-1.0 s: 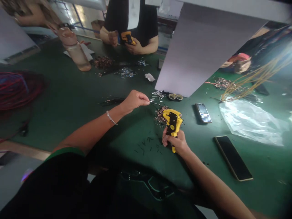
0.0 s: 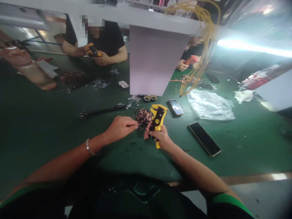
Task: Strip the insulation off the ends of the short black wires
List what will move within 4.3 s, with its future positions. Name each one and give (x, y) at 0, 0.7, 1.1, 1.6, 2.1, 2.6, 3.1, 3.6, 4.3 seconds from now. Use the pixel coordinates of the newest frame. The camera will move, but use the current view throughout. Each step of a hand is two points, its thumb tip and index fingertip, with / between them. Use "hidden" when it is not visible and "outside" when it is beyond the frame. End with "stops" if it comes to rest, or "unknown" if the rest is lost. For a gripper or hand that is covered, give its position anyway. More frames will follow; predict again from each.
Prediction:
yellow and black wire stripper: (158, 121) (153, 123) (151, 123) (149, 120) (152, 124) (154, 128) (151, 131) stops
short black wire: hidden hidden (139, 143) (150, 138) (160, 133) (136, 117) hidden hidden hidden
left hand: (137, 125)/(139, 129) (136, 125)/(138, 127) (138, 142)/(140, 143) unknown
right hand: (148, 133)/(149, 128) (149, 135)/(148, 130) (145, 137)/(144, 127) (164, 144)/(176, 149) unknown

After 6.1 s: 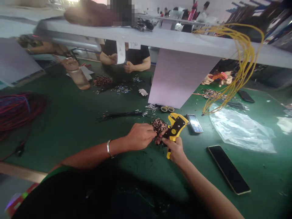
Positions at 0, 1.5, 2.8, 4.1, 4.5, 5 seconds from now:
yellow and black wire stripper: (174, 131) (167, 133) (163, 133) (158, 136) (159, 133) (167, 132)
left hand: (154, 134)/(152, 139) (148, 128)/(148, 132) (157, 133)/(160, 136) (160, 139)/(160, 140) (157, 135)/(158, 136) (150, 122)/(150, 125)
right hand: (161, 138)/(163, 136) (159, 146)/(156, 138) (160, 143)/(160, 135) (160, 144)/(159, 140) (159, 141)/(160, 142) (161, 145)/(159, 140)

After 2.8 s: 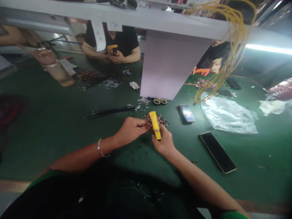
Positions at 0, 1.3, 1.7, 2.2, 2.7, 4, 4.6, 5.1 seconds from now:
yellow and black wire stripper: (156, 126) (151, 129) (152, 126) (159, 124) (158, 128) (153, 130) (151, 130) (149, 128)
left hand: (150, 127)/(153, 130) (153, 133)/(153, 133) (150, 129)/(151, 130) (141, 116)/(142, 119) (142, 119)/(142, 122) (140, 119)/(141, 121) (139, 119)/(140, 119) (139, 117)/(140, 117)
right hand: (153, 136)/(153, 128) (153, 137)/(152, 133) (152, 134)/(154, 135) (155, 138)/(152, 133) (153, 144)/(149, 139) (146, 142)/(148, 140) (144, 139)/(148, 138) (143, 137)/(147, 137)

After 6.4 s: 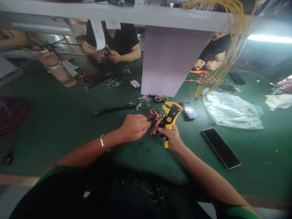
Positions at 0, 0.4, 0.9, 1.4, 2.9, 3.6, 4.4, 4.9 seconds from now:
yellow and black wire stripper: (170, 119) (170, 118) (169, 116) (160, 121) (153, 125) (153, 125) (160, 120) (160, 123)
left hand: (147, 124)/(145, 129) (148, 126)/(145, 132) (141, 114)/(142, 120) (139, 118)/(142, 122) (155, 128)/(154, 130) (152, 129)/(149, 133) (149, 120)/(149, 122) (143, 114)/(143, 117)
right hand: (157, 129)/(159, 125) (158, 129)/(160, 126) (159, 125)/(160, 121) (153, 134)/(151, 126) (154, 135)/(154, 123) (155, 134)/(155, 129) (154, 129)/(155, 126) (155, 138)/(151, 131)

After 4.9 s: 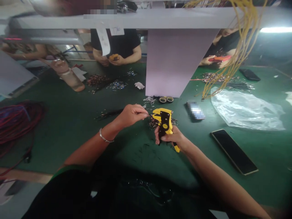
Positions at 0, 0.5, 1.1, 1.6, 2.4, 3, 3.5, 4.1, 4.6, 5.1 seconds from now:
yellow and black wire stripper: (165, 125) (164, 126) (163, 127) (164, 127) (159, 130) (159, 128) (158, 125) stops
right hand: (161, 139)/(157, 132) (161, 142)/(155, 135) (159, 143)/(155, 137) (158, 141)/(157, 138) (154, 142)/(154, 139) (154, 140)/(154, 137) (153, 137)/(155, 134) stops

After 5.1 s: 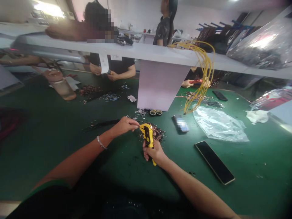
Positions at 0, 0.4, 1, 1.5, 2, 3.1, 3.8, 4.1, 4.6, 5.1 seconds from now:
yellow and black wire stripper: (148, 137) (148, 136) (149, 138) (149, 137) (149, 135) (154, 136) (131, 153) (132, 164) stops
left hand: (138, 127)/(140, 127) (138, 127)/(139, 127) (137, 128)/(139, 128) (138, 128)/(140, 128) (140, 127)/(141, 127) (137, 123)/(139, 124) (132, 123)/(136, 126) (131, 125)/(134, 128) (120, 141)/(122, 142) (118, 149)/(121, 149)
right hand: (144, 149)/(145, 145) (144, 148)/(145, 143) (144, 150)/(145, 145) (144, 150)/(145, 146) (144, 147)/(147, 144) (148, 145)/(148, 142) (134, 161)/(139, 154) (136, 155)/(138, 150) (123, 146)/(123, 148) (121, 155)/(123, 157)

